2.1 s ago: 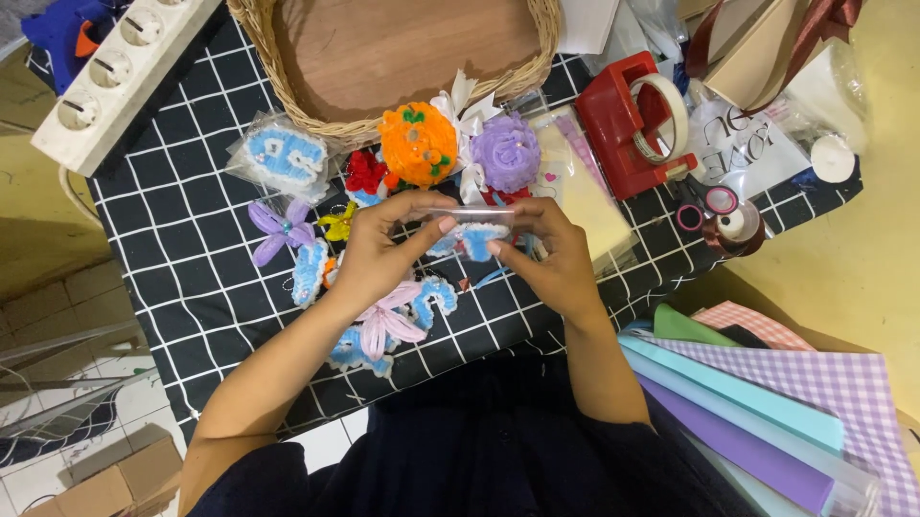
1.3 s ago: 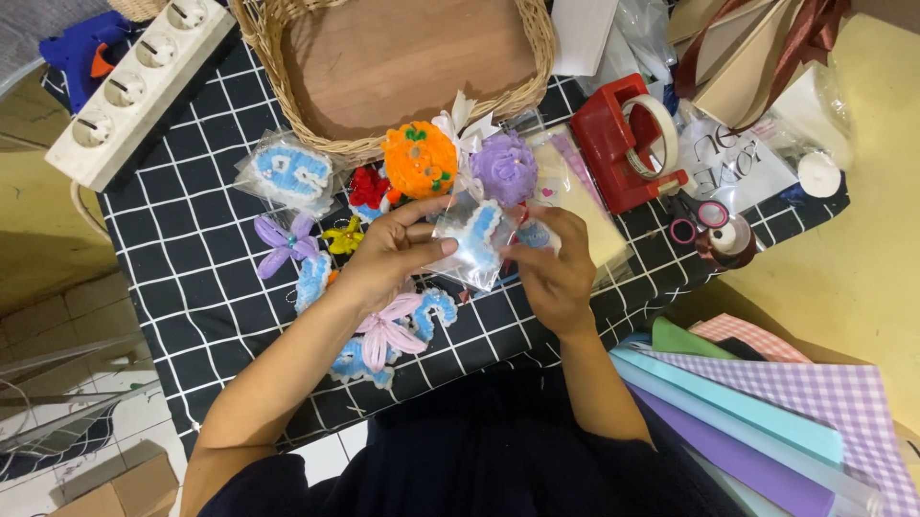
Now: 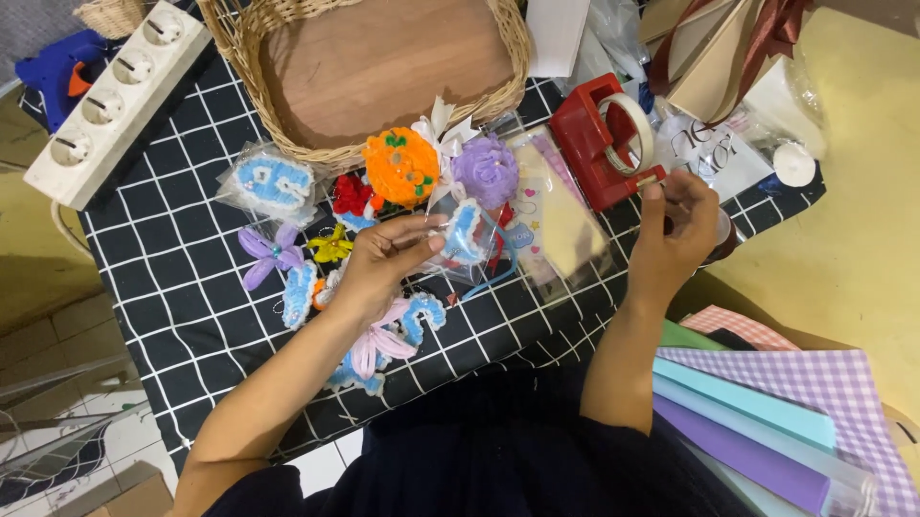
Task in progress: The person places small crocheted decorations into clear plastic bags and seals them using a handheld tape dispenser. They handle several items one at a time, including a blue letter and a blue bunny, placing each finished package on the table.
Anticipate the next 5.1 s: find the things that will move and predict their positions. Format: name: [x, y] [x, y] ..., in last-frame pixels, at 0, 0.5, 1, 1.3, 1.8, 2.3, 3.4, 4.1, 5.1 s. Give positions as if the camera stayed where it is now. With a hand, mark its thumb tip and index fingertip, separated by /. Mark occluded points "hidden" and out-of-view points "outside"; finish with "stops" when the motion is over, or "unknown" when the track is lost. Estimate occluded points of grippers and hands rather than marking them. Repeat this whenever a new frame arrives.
right hand: [654, 179]/[674, 173] [648, 165]/[657, 158] [643, 163]/[666, 151] [654, 149]/[676, 146] [665, 154]/[678, 178] [649, 165]/[659, 190] [660, 172]/[667, 181] [662, 196]/[647, 180] [653, 189]/[667, 174]

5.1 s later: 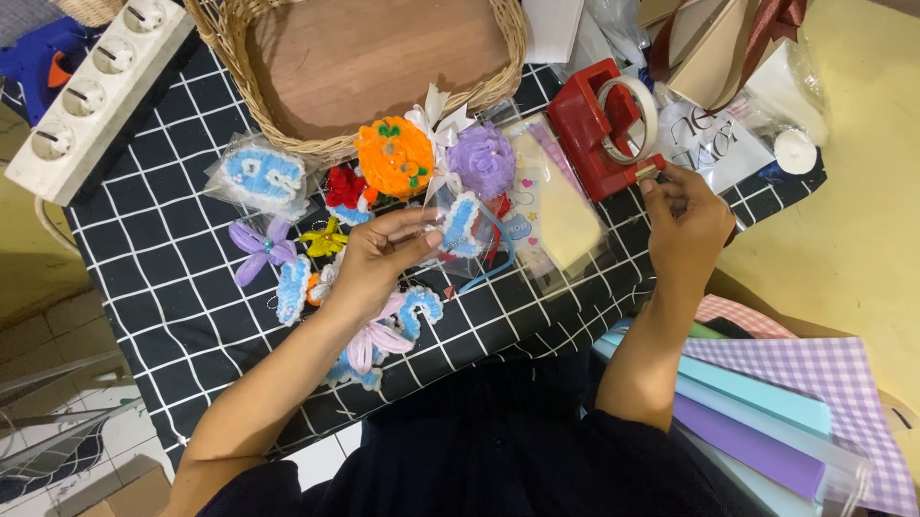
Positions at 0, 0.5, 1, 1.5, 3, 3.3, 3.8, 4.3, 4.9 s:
blue and white letter T in clear bag: [460, 225] [460, 226] [460, 224] [461, 229] [456, 233] [460, 241] [491, 215] [474, 214] [319, 144]
left hand: [440, 235]/[437, 210] [441, 235]/[438, 210] [437, 240]/[438, 210] [445, 237]/[446, 212] [436, 233]/[435, 208] [436, 232]/[443, 217] [444, 245]/[439, 224] [441, 242]/[444, 226] [311, 173]/[229, 127]
right hand: [651, 179]/[665, 164] [661, 181]/[665, 165] [657, 205]/[662, 193] [480, 249]/[464, 230] [499, 231]/[461, 233] [484, 236]/[462, 231] [496, 229]/[494, 222] [484, 223]/[486, 233] [544, 208]/[533, 206]

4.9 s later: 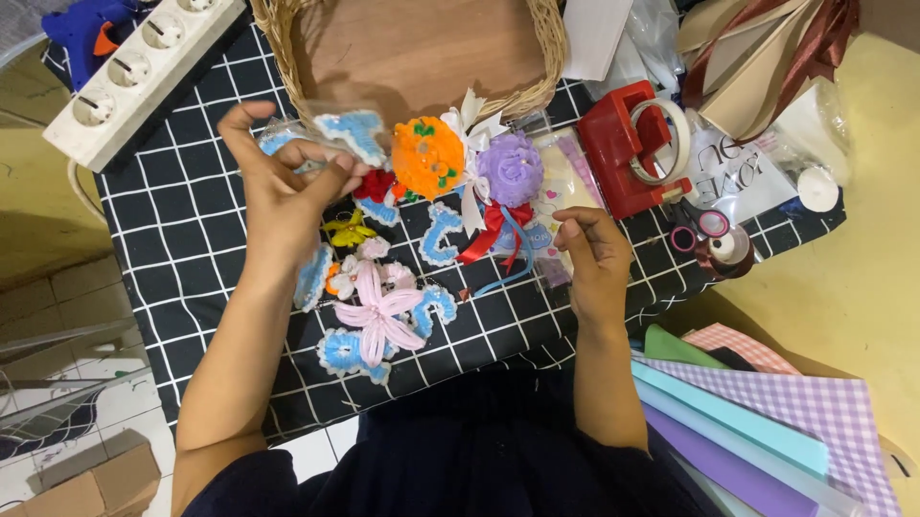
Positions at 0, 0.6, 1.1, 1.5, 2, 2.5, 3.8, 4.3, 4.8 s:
blue and white letter T in clear bag: [355, 134] [321, 136] [305, 128] stops
small clear plastic bag: hidden hidden hidden hidden hidden hidden hidden [594, 243] [648, 287]
left hand: [346, 161]/[273, 108] [315, 167]/[313, 161] [304, 160]/[297, 159] [326, 153]/[329, 153] [437, 241]/[449, 239] [425, 211]/[435, 213] stops
right hand: [568, 218]/[557, 215] [585, 222]/[578, 219] [615, 226]/[613, 222] [614, 225]/[615, 220] [588, 258]/[627, 232] [614, 263]/[659, 239] [613, 257]/[642, 251] [618, 255]/[630, 251] [694, 302]/[699, 288]

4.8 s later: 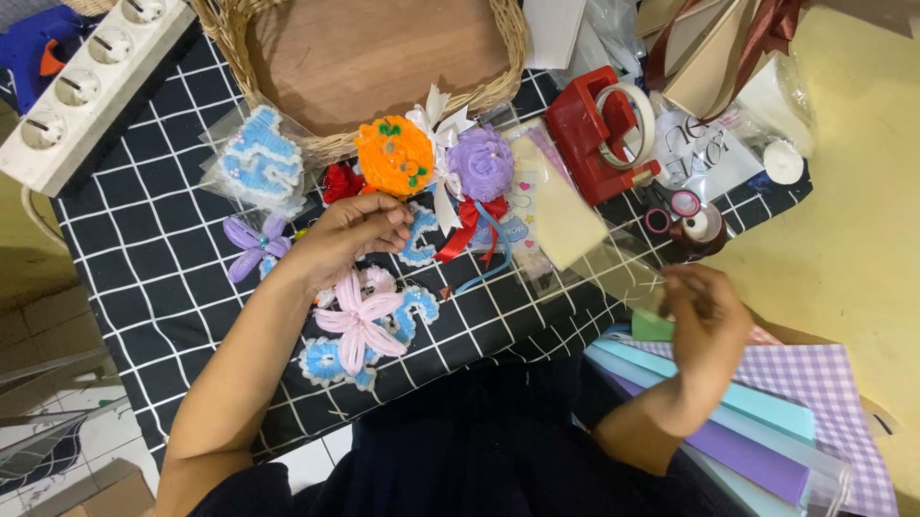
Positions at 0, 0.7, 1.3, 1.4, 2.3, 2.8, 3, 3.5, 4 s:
blue and white letter C: [417, 236] [417, 236] [417, 236] [417, 236] [490, 234] [531, 223] [524, 232] [549, 242] [478, 211]
small clear plastic bag: [627, 273] [494, 255] [376, 189] [382, 190] [410, 229] [422, 262] [421, 266] [427, 278] [434, 285]
left hand: [401, 215]/[411, 218] [456, 271]/[469, 231] [371, 184]/[369, 157] [381, 188]/[389, 170] [405, 220]/[409, 206] [423, 243]/[423, 234] [423, 245]/[425, 239] [430, 256]/[435, 250] [438, 269]/[441, 263]
right hand: [672, 284]/[675, 270] [523, 256]/[539, 259] [441, 245]/[447, 235] [430, 242]/[447, 244] [495, 241]/[494, 208] [543, 223]/[547, 197] [532, 220]/[541, 204] [571, 241]/[581, 215] [501, 216]/[522, 194]

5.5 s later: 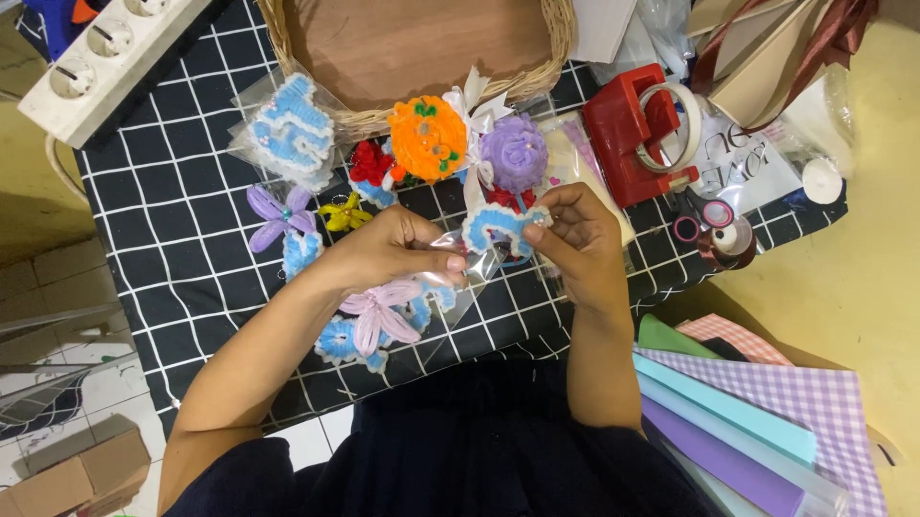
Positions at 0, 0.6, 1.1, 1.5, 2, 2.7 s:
blue and white letter C: [500, 225] [487, 248] [480, 246] [473, 252] [463, 256] [454, 245]
small clear plastic bag: [460, 279] [459, 281] [456, 280] [453, 267] [456, 268] [460, 258]
left hand: [466, 266]/[469, 263] [469, 277]/[473, 269] [465, 272]/[467, 268] [467, 273]/[473, 264] [472, 267]/[475, 260] [471, 256]/[486, 246]
right hand: [527, 226]/[542, 205] [507, 252]/[501, 225] [504, 247]/[512, 207] [487, 249]/[489, 230] [506, 240]/[470, 236] [493, 255]/[474, 250]

